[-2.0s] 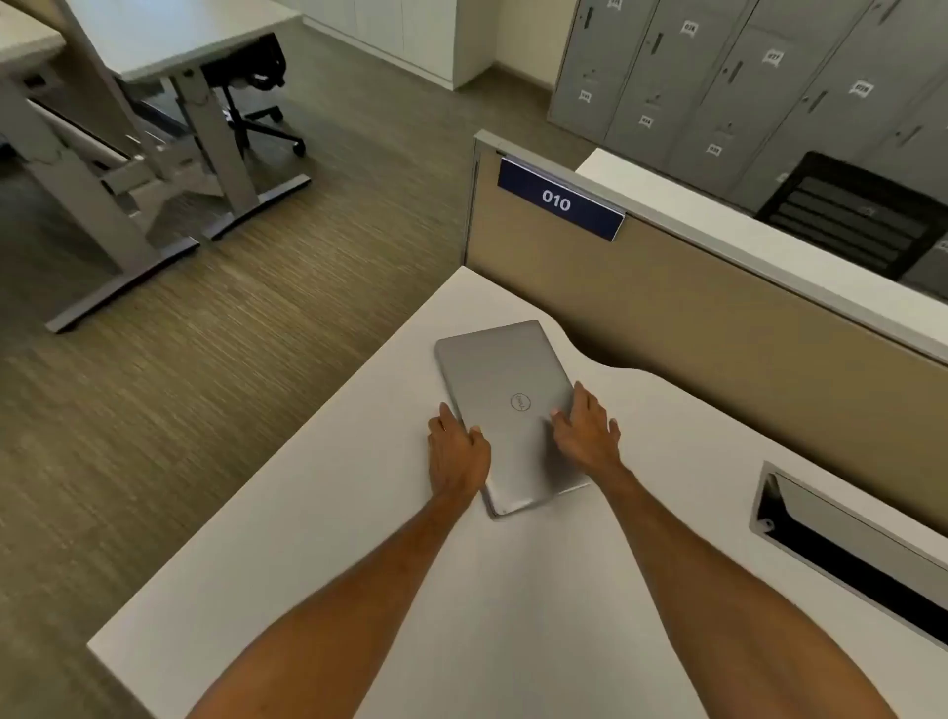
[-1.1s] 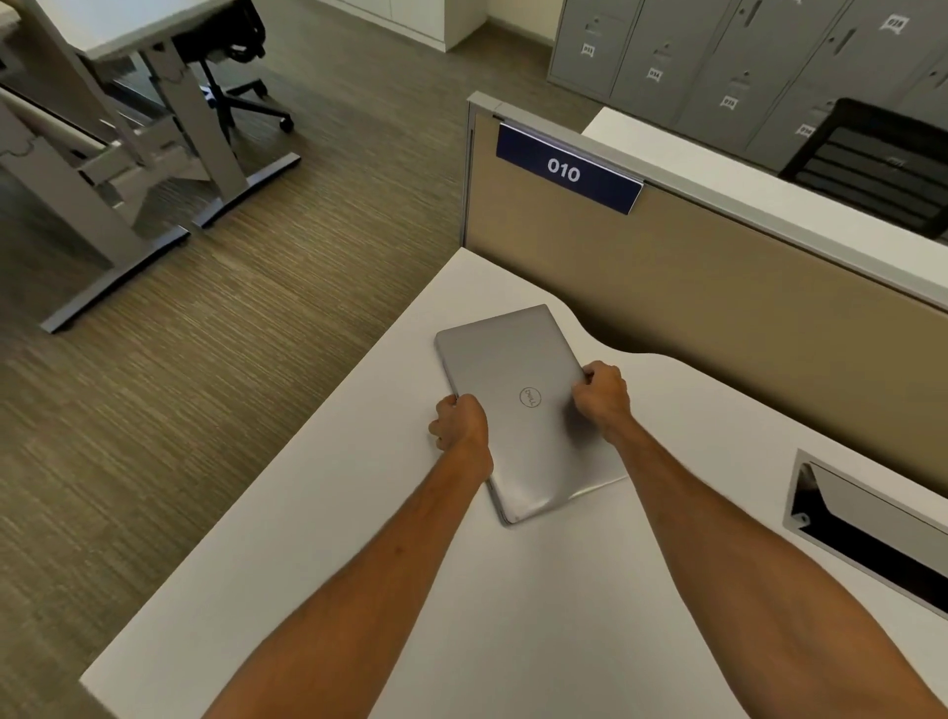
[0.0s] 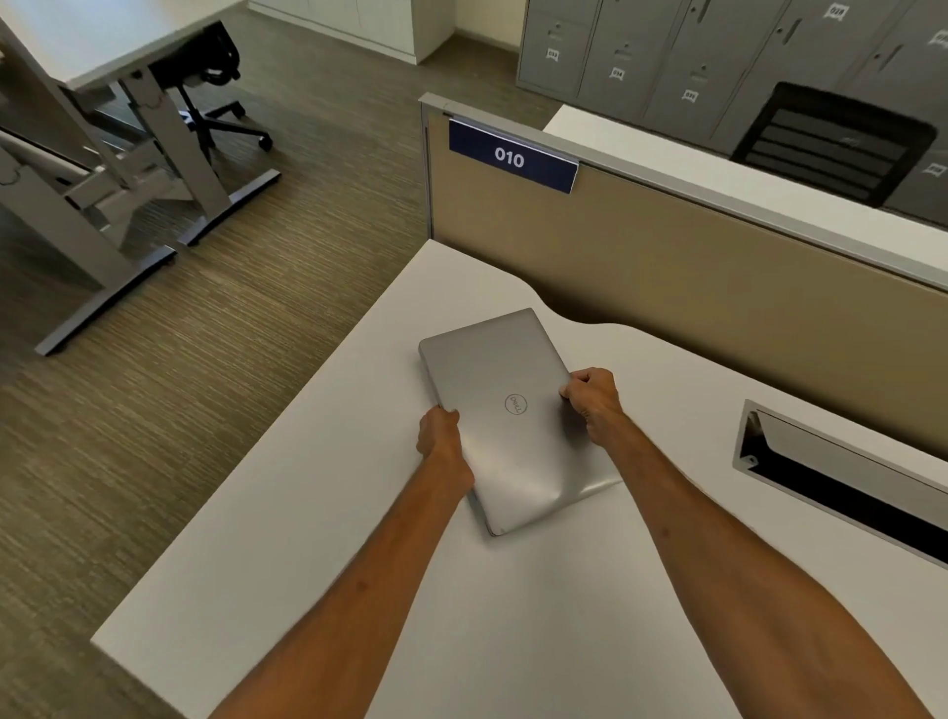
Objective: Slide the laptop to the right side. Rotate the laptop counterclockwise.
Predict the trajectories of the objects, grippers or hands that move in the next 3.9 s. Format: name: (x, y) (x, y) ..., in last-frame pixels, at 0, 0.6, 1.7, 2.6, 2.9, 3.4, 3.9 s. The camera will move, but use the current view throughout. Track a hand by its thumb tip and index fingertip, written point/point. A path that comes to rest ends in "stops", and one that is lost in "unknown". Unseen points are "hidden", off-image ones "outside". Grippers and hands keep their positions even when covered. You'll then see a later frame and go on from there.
closed silver Dell laptop: (515, 409) (587, 529) outside outside outside outside outside
left hand: (461, 426)/(464, 414) (523, 536)/(521, 527) outside outside outside outside/(631, 698) (722, 659)/(689, 634)
right hand: (568, 395)/(567, 390) (653, 516)/(641, 510) outside/(810, 696) outside/(831, 710) outside/(840, 709) outside outside

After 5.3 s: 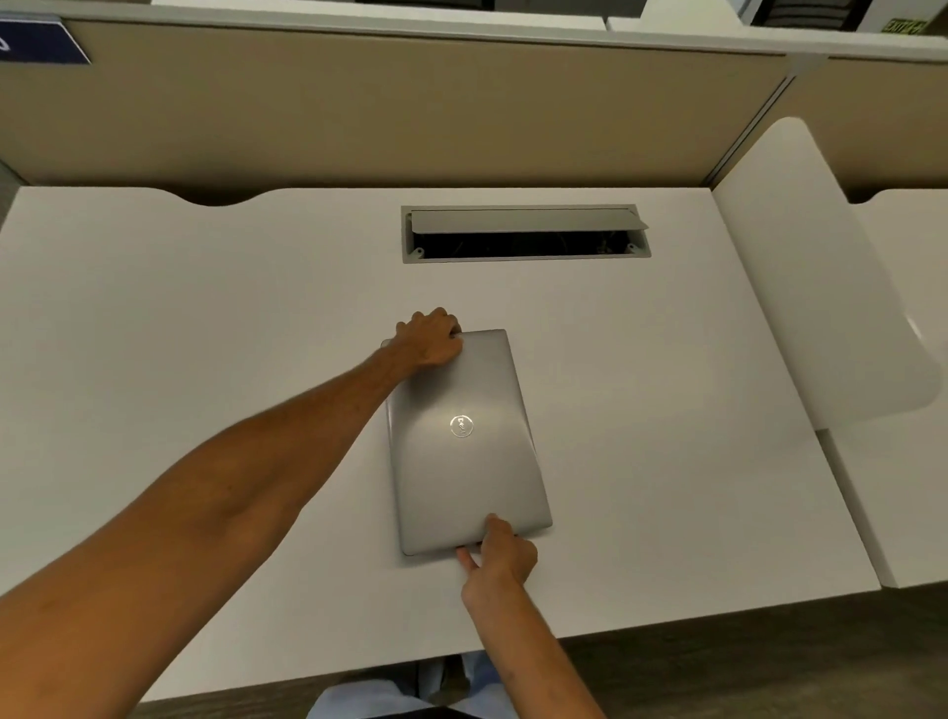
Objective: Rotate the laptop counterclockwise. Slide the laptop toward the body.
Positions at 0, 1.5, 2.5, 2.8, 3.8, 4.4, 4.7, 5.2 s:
left hand: (451, 340)/(450, 337) (404, 421)/(390, 408) (440, 357)/(441, 358) (451, 361)/(450, 368) (335, 467)/(309, 429) (363, 499)/(369, 479) (362, 491)/(353, 489) (357, 460)/(361, 454)
right hand: (481, 521)/(492, 519) (523, 411)/(524, 414) (505, 482)/(495, 488) (485, 506)/(477, 509) (550, 395)/(543, 393) (534, 394)/(538, 392) (540, 401)/(545, 399) (555, 420)/(557, 420)

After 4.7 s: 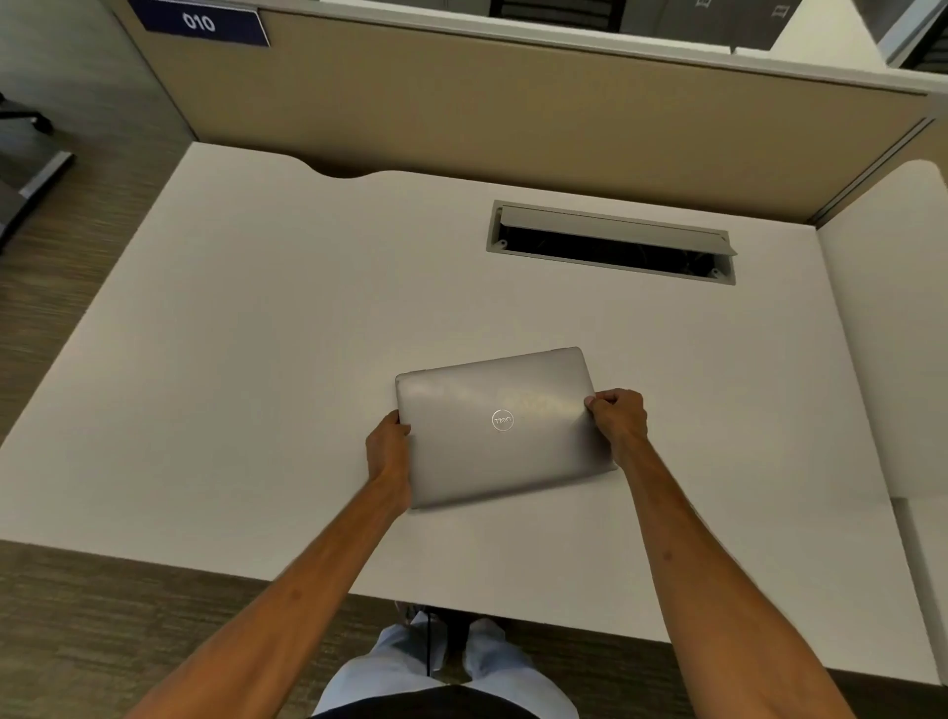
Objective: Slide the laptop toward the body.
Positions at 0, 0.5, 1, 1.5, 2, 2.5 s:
closed silver Dell laptop: (502, 424) (506, 426) (503, 452) (502, 466) stops
left hand: (409, 440)/(403, 435) (411, 412)/(415, 407) (408, 413)/(419, 416) (406, 432)/(418, 436) (404, 433)/(417, 439) (416, 435)/(419, 430)
right hand: (590, 399)/(595, 399) (602, 419)/(603, 421) (601, 458)/(605, 459) (601, 471)/(605, 471) stops

